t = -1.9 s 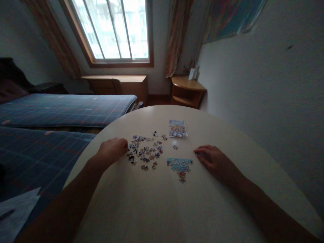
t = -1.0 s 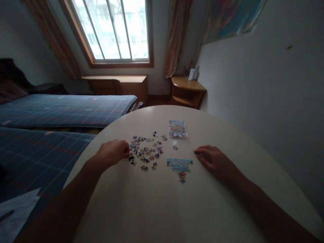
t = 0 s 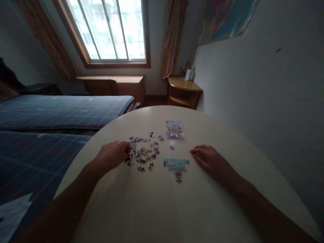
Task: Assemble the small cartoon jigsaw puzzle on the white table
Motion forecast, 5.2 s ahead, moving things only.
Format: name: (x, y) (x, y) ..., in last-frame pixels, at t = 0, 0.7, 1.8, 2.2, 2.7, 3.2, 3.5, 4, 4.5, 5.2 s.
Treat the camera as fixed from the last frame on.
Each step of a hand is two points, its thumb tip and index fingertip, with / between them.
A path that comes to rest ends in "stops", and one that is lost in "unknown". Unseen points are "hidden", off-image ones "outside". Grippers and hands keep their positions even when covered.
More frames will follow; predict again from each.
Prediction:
small multicolored jigsaw piece: (129, 154) (171, 175) (176, 181) (177, 182) (176, 182) (177, 182) hidden hidden hidden hidden
left hand: (126, 154)/(127, 154) (164, 175)/(169, 176) (171, 181)/(174, 181) (173, 180)/(174, 183) (171, 188)/(172, 188) (172, 184)/(172, 186) (174, 186)/(175, 185) (174, 187)/(182, 180) (175, 189)/(183, 179) (176, 191)/(184, 178)
right hand: (194, 155)/(190, 153) (185, 170)/(177, 166) (181, 187)/(179, 180) (182, 185)/(180, 180) (181, 184)/(181, 184) (181, 183)/(183, 184) (181, 181)/(183, 182) (190, 166)/(187, 166) (193, 155)/(190, 151) (194, 153)/(189, 152)

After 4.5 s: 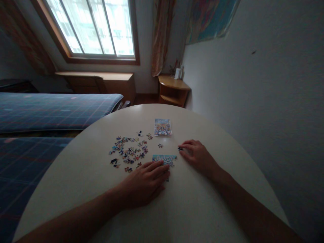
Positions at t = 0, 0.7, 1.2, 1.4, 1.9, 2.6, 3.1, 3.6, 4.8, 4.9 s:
left hand: (163, 186)/(170, 175) (163, 188)/(171, 174) (162, 185)/(170, 173) (163, 185)/(170, 172) (162, 185)/(171, 173) (162, 184)/(171, 173) (161, 185)/(170, 173) (163, 182)/(171, 171) (147, 135)/(147, 134) (147, 135)/(147, 134)

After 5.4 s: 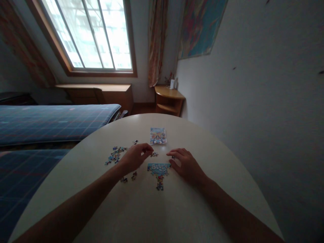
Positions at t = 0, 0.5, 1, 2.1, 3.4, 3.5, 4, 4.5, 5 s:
orange and tan jigsaw piece: (152, 154) (159, 168) (158, 170) (161, 174) (160, 176) (161, 176) (161, 175) (161, 174) (166, 175)
left hand: (150, 151)/(151, 153) (160, 166)/(156, 166) (158, 173)/(157, 169) (157, 173)/(162, 173) (157, 176)/(159, 177) (156, 175)/(159, 176) (156, 174)/(159, 175) (155, 175)/(159, 173) (156, 180)/(160, 173)
right hand: (171, 160)/(167, 156) (159, 174)/(157, 167) (161, 172)/(155, 166) (156, 180)/(164, 174) (158, 183)/(164, 177) (159, 182)/(164, 176) (161, 177)/(164, 175) (161, 178)/(163, 175) (169, 178)/(169, 173)

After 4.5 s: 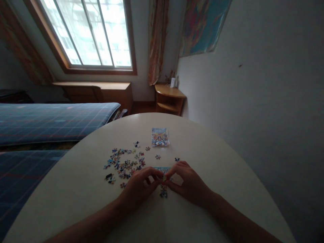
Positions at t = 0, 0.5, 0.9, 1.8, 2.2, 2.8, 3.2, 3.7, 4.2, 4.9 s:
orange and tan jigsaw piece: (165, 180) (169, 180) (169, 185) (168, 186) (168, 186) (168, 185) (167, 188) (169, 179) (166, 180) (169, 182)
left hand: (158, 180)/(163, 178) (159, 185)/(163, 177) (158, 190)/(164, 181) (158, 190)/(164, 185) stops
right hand: (164, 183)/(167, 180) (172, 183)/(172, 178) (173, 190)/(173, 184) (173, 192)/(172, 185) (171, 193)/(170, 183) (169, 190)/(170, 183) (171, 192)/(169, 188) (171, 180)/(169, 180) (167, 181)/(165, 179) (171, 187)/(168, 180)

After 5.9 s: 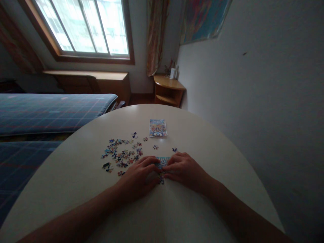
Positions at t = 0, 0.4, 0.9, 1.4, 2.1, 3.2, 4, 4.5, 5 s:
left hand: (157, 178)/(161, 174) (156, 178)/(162, 173) (160, 185)/(167, 173) (160, 185)/(167, 172) (158, 180)/(166, 170) (128, 151)/(128, 145) (128, 159)/(128, 160) (122, 152)/(124, 152) (126, 156)/(127, 157)
right hand: (165, 177)/(163, 172) (170, 174)/(166, 166) (173, 173)/(170, 171) (172, 174)/(168, 173) (171, 177)/(168, 174) (172, 173)/(166, 167) (172, 170)/(166, 166) stops

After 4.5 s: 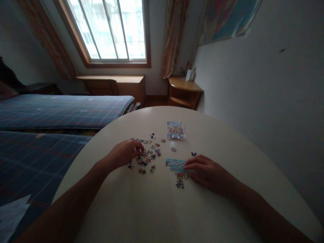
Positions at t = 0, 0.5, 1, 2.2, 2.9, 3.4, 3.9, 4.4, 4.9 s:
dark blue jigsaw piece: (132, 139) (132, 139) (132, 139) (132, 139) (132, 139) (133, 140) (133, 140) (142, 140) (172, 165)
left hand: (141, 152)/(143, 152) (146, 156)/(146, 156) (147, 156)/(148, 158) (130, 140)/(131, 139) (129, 140)/(129, 139) (131, 139)/(131, 139) (132, 139)/(131, 139) (140, 138)/(140, 139) (170, 163)/(167, 164)
right hand: (191, 174)/(185, 170) (191, 174)/(184, 170) (191, 174)/(185, 171) (191, 174)/(184, 171) (191, 173)/(184, 171) (191, 173)/(185, 171) (191, 174)/(184, 171) (190, 173)/(184, 170) (180, 173)/(179, 163)

